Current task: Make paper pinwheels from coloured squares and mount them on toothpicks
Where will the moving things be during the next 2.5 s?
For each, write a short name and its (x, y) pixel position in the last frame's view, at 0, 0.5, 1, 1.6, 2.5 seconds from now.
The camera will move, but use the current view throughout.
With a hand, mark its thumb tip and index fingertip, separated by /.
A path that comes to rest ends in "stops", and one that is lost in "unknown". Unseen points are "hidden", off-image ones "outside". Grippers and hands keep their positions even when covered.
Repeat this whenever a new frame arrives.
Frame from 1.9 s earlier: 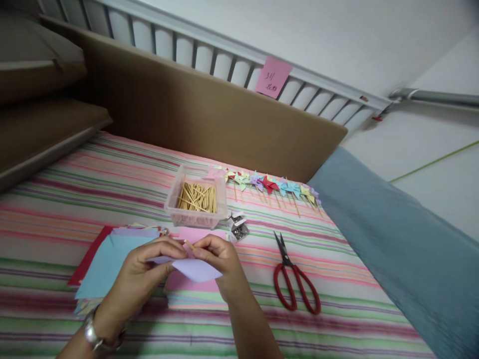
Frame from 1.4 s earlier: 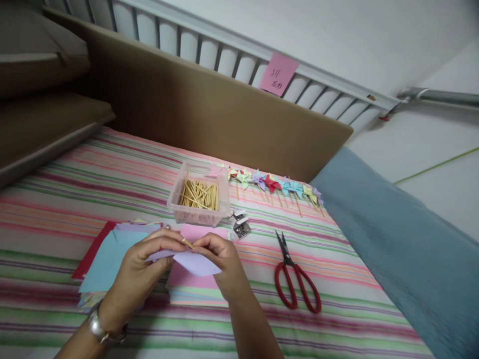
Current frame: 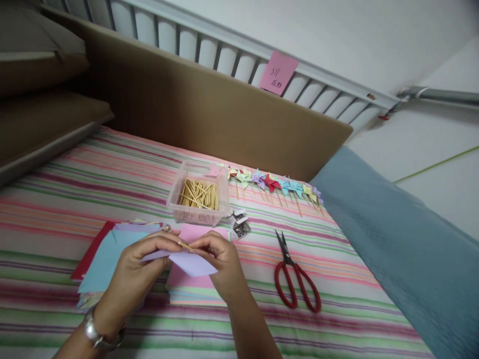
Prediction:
purple paper pinwheel: (184, 260) (182, 261) (182, 261) (182, 261) (154, 224)
left hand: (177, 252)/(181, 252) (177, 254)/(177, 254) (177, 254)/(175, 255) (176, 253)/(173, 255) (153, 224)/(151, 217)
right hand: (189, 248)/(188, 249) (188, 250)/(186, 250) (187, 251)/(186, 249) (188, 251)/(186, 251) (193, 262)/(193, 261)

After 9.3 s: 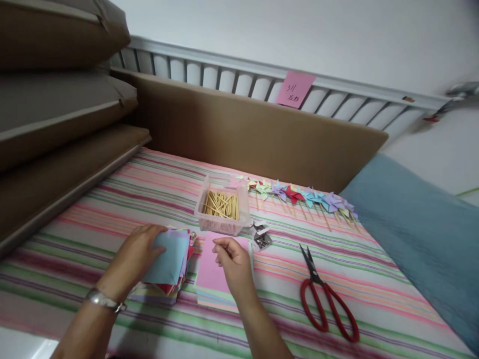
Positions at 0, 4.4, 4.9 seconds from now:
light blue paper square: (165, 257) (130, 229) (143, 223)
left hand: (162, 243)/(169, 230) (139, 223)/(150, 223) (150, 220)/(156, 220)

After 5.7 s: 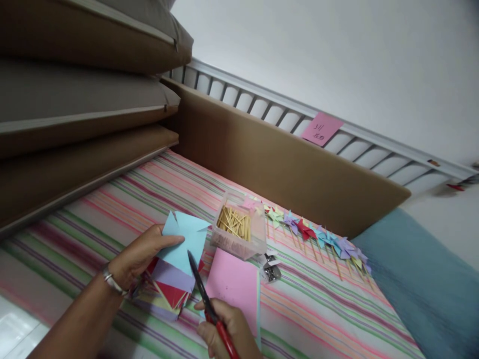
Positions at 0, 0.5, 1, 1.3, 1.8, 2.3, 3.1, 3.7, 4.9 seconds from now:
light blue paper square: (184, 241) (185, 240) (184, 240) (183, 239) (181, 243) (209, 310) (222, 263) (189, 239) (190, 242)
red-handled scissors: (211, 310) (211, 309) (210, 307) (209, 307) (239, 300) (250, 308) (232, 310) (219, 312) (216, 316)
right hand: (198, 326)/(196, 309) (195, 322)/(193, 306) (196, 323)/(193, 309) (195, 322)/(193, 309) (222, 304)/(222, 280) (231, 309)/(234, 281) unknown

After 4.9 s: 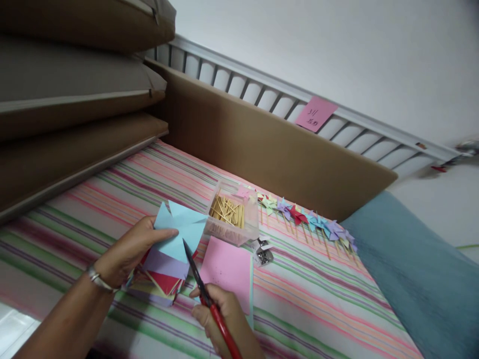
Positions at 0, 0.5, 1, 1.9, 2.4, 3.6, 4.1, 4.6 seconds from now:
light blue paper square: (179, 231) (178, 231) (165, 219) (215, 281) (223, 257) (179, 227) stops
red-handled scissors: (208, 299) (206, 297) (208, 297) (250, 288) (256, 286) (207, 295) stops
left hand: (182, 232)/(182, 234) (181, 233)/(183, 234) (168, 221)/(173, 217) (214, 278)/(217, 276) (226, 257)/(228, 255) (182, 228)/(184, 229) stops
right hand: (191, 311)/(190, 298) (191, 308)/(189, 298) (201, 316)/(194, 292) (231, 284)/(235, 259) (240, 270)/(248, 255) (193, 309)/(190, 291) stops

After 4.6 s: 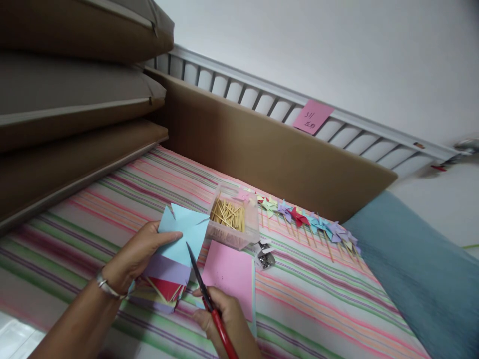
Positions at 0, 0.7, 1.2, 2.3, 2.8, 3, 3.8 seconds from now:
light blue paper square: (183, 233) (183, 234) (168, 222) (230, 271) (188, 235) (183, 235) (182, 239)
red-handled scissors: (209, 301) (209, 301) (216, 307) (267, 289) (233, 296) (218, 300) (213, 306)
left hand: (185, 234)/(187, 235) (185, 235)/(187, 235) (172, 223)/(174, 224) (231, 270)/(235, 269) (194, 234)/(194, 230) (188, 235)/(188, 232) (184, 239)/(186, 238)
right hand: (193, 314)/(191, 296) (193, 313)/(192, 298) (214, 329)/(204, 306) (250, 276)/(257, 261) (216, 296)/(214, 273) (204, 307)/(199, 291) (201, 320)/(198, 301)

